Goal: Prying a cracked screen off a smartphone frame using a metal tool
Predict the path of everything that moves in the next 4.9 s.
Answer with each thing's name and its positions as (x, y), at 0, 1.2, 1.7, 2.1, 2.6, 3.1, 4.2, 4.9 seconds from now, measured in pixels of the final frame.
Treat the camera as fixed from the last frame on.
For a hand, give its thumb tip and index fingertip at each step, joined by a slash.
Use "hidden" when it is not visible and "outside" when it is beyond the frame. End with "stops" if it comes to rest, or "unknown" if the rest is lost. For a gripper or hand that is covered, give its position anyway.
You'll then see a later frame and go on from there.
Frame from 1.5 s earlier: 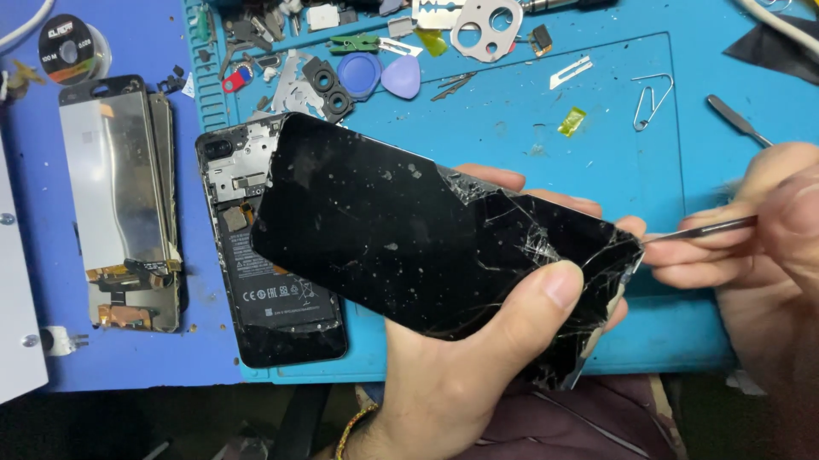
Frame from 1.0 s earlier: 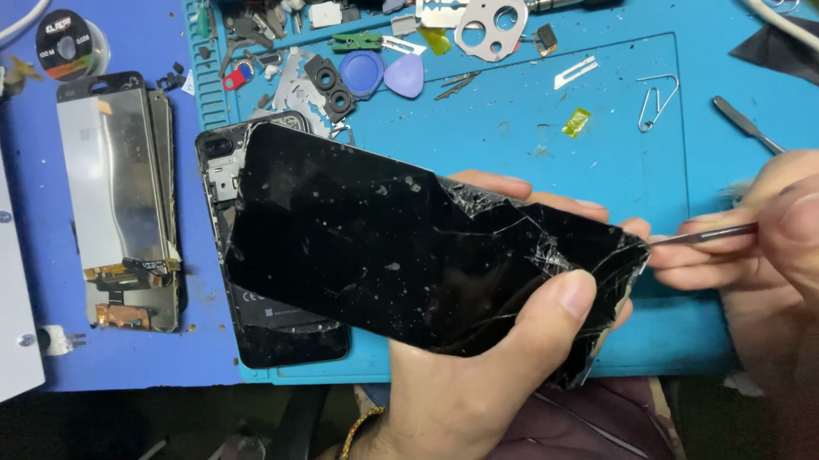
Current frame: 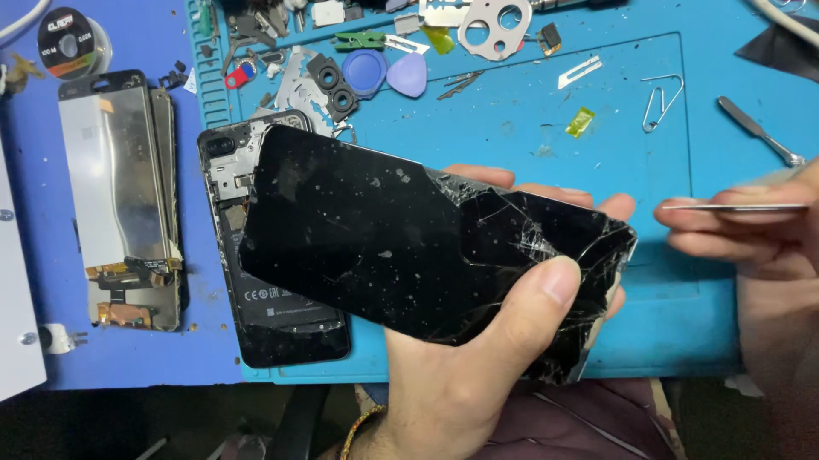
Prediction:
cracked black phone screen: (435, 252) (430, 253) (437, 251) (439, 251) (439, 249) (433, 250) (404, 273) (385, 308)
metal scalpel: (755, 207) (731, 233) (728, 231) (724, 228) (725, 215) (714, 244) hidden (730, 197)
left hand: (562, 272)/(499, 194) (562, 267)/(503, 187) (573, 274)/(512, 193) (572, 274)/(508, 190) (574, 271)/(512, 186) (569, 266)/(504, 185) (569, 284)/(505, 207) (583, 294)/(539, 230)
right hand: (814, 221)/(726, 204) (779, 201)/(695, 229) (775, 186)/(723, 216) (775, 189)/(708, 217) (784, 180)/(712, 205) (767, 212)/(724, 233) outside/(783, 253) (620, 225)/(621, 242)

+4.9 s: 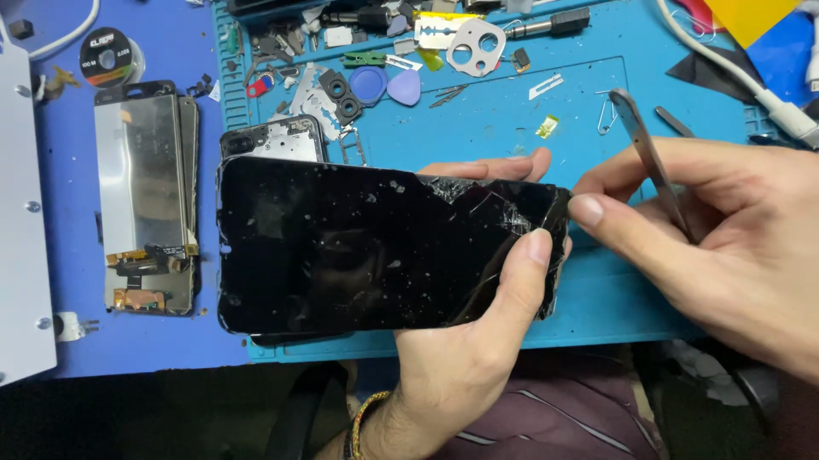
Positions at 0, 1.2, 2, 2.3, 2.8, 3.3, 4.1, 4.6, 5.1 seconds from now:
cracked black phone screen: (390, 247) (402, 223) (394, 221) (398, 220) (398, 220) (390, 231) (400, 223) (403, 220) (407, 220)
metal scalpel: (655, 169) (656, 160) (704, 205) (653, 214) (646, 200) (651, 201) (646, 213) (642, 206) (636, 202)
left hand: (541, 227)/(508, 183) (509, 217)/(489, 170) (493, 213)/(439, 149) (498, 213)/(450, 154) (502, 216)/(452, 155) (520, 224)/(460, 171) (513, 222)/(455, 166) (496, 214)/(450, 160) (497, 220)/(455, 161)
right hand: (577, 196)/(579, 211) (633, 186)/(623, 176) (693, 200)/(698, 157) (677, 177)/(647, 189) (669, 168)/(650, 183) (680, 173)/(676, 153) (668, 183)/(680, 163) (675, 186)/(672, 157) (667, 179)/(667, 158)

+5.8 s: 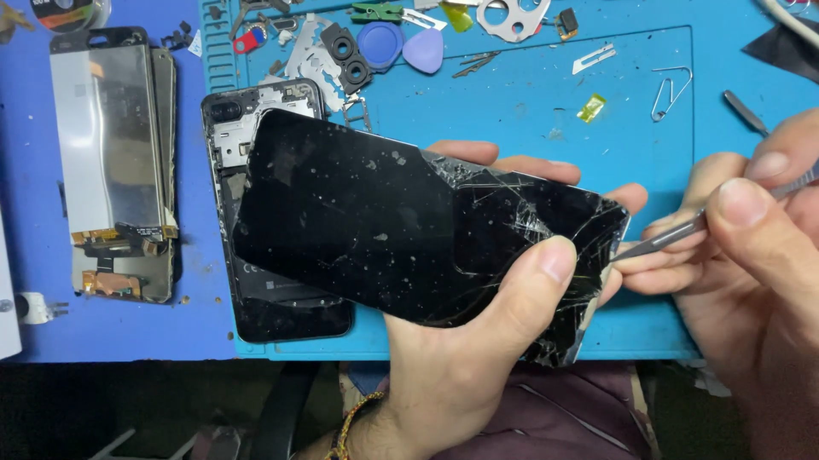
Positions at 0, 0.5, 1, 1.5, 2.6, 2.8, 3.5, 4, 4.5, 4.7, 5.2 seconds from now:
cracked black phone screen: (427, 235) (426, 239) (424, 235) (398, 261) (397, 249) (395, 249) (402, 243) (408, 241) (404, 240) (408, 237) (389, 260)
metal scalpel: (701, 222) (699, 209) (723, 195) (781, 164) (701, 209) (711, 205) (753, 191) (757, 214) (753, 219) (752, 214) (749, 245)
left hand: (561, 250)/(499, 160) (570, 249)/(502, 162) (576, 244)/(501, 161) (572, 253)/(495, 179) (544, 241)/(467, 160) (544, 244)/(467, 159) (554, 241)/(478, 160) (553, 239)/(481, 155) (548, 242)/(478, 157) (554, 244)/(487, 161) (570, 248)/(487, 179)
right hand: (738, 187)/(750, 159) (739, 186)/(753, 166) (788, 173)/(762, 164) (716, 240)/(656, 196) (644, 220)/(700, 183) unknown

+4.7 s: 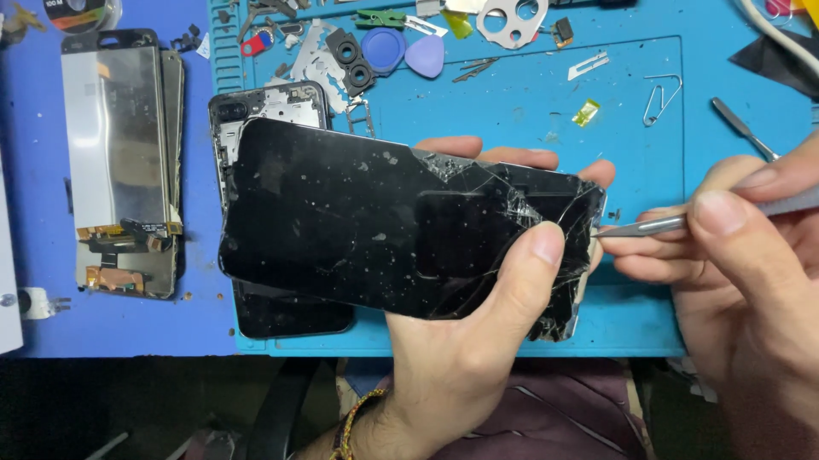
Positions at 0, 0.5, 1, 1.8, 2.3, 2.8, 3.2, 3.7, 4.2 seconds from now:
cracked black phone screen: (409, 230) (391, 251) (419, 231) (422, 230) (419, 232) (419, 232) (396, 255) (416, 231) (426, 228)
metal scalpel: (736, 213) (733, 242) (738, 222) (719, 220) (716, 219) (716, 217) (746, 214) (739, 227) (683, 245)
left hand: (547, 235)/(485, 159) (563, 240)/(485, 175) (552, 241)/(493, 159) (550, 240)/(488, 159) (550, 244)/(495, 153) (549, 238)/(496, 153) (566, 248)/(496, 179) (553, 250)/(508, 168) (542, 246)/(503, 166)
right hand: (709, 199)/(742, 174) (720, 214)/(765, 201) (707, 212)/(743, 184) (710, 215)/(740, 186) (707, 215)/(737, 186) (707, 212)/(733, 185) (703, 206)/(737, 183) (710, 218)/(749, 192) (717, 227)/(757, 204)

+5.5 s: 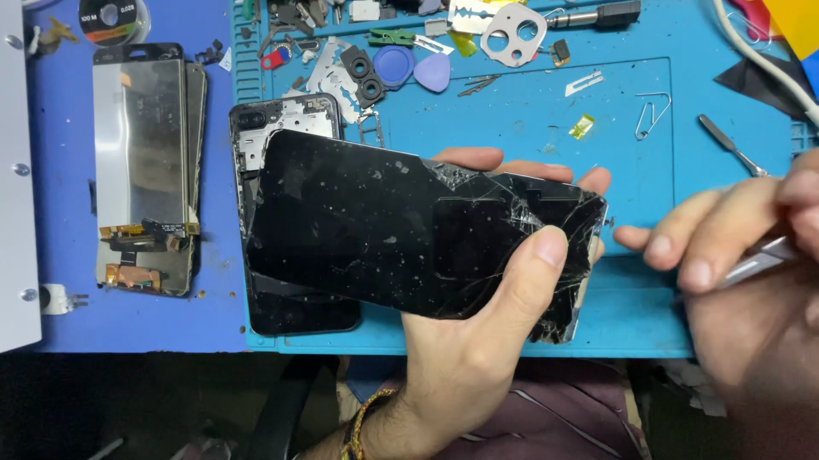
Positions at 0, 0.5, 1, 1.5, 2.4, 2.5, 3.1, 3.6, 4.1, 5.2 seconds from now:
cracked black phone screen: (425, 235) (421, 237) (416, 229) (423, 227) (422, 227) (422, 227) (419, 227) (430, 224) (424, 222) (392, 236)
metal scalpel: (761, 262) (754, 155) (720, 278) (698, 234) (681, 251) (679, 251) (699, 245) (703, 242) (663, 251) (690, 241)
left hand: (550, 237)/(505, 166) (526, 237)/(500, 167) (513, 233)/(497, 163) (523, 228)/(495, 162) (519, 233)/(495, 161) (520, 232)/(496, 160) (523, 236)/(496, 163) (523, 235)/(502, 162) (520, 238)/(505, 160) (508, 232)/(469, 164)
right hand: (815, 219)/(770, 203) (681, 224)/(612, 206) (768, 201)/(721, 197) (741, 214)/(729, 198) (710, 224)/(683, 219) (707, 229)/(706, 202) (694, 230)/(696, 210) (691, 231)/(705, 203) (686, 231)/(703, 200) (671, 224)/(683, 206)

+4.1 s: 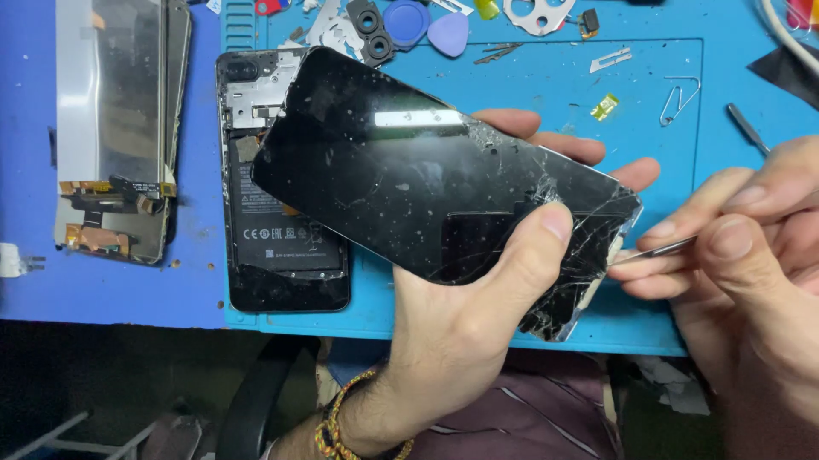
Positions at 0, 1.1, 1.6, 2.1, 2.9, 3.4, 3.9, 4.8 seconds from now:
cracked black phone screen: (444, 190) (408, 204) (399, 234) (441, 264) (456, 205) (443, 202) (449, 219) (423, 205)
metal scalpel: (691, 243) (723, 233) (733, 222) (776, 174) outside outside outside (784, 283)
left hand: (560, 213)/(541, 125) (549, 203)/(502, 127) (576, 250)/(509, 155) (649, 240)/(533, 118) (644, 210)/(526, 97) (620, 210)/(505, 104) (625, 195)/(508, 81) (593, 194)/(489, 91)
right hand: (721, 222)/(739, 190) (705, 214)/(718, 196) (715, 196)/(739, 179) (693, 172)/(698, 182) (712, 168)/(730, 181) (754, 184)/(811, 179) (750, 185)/(786, 177) (729, 248)/(760, 235)

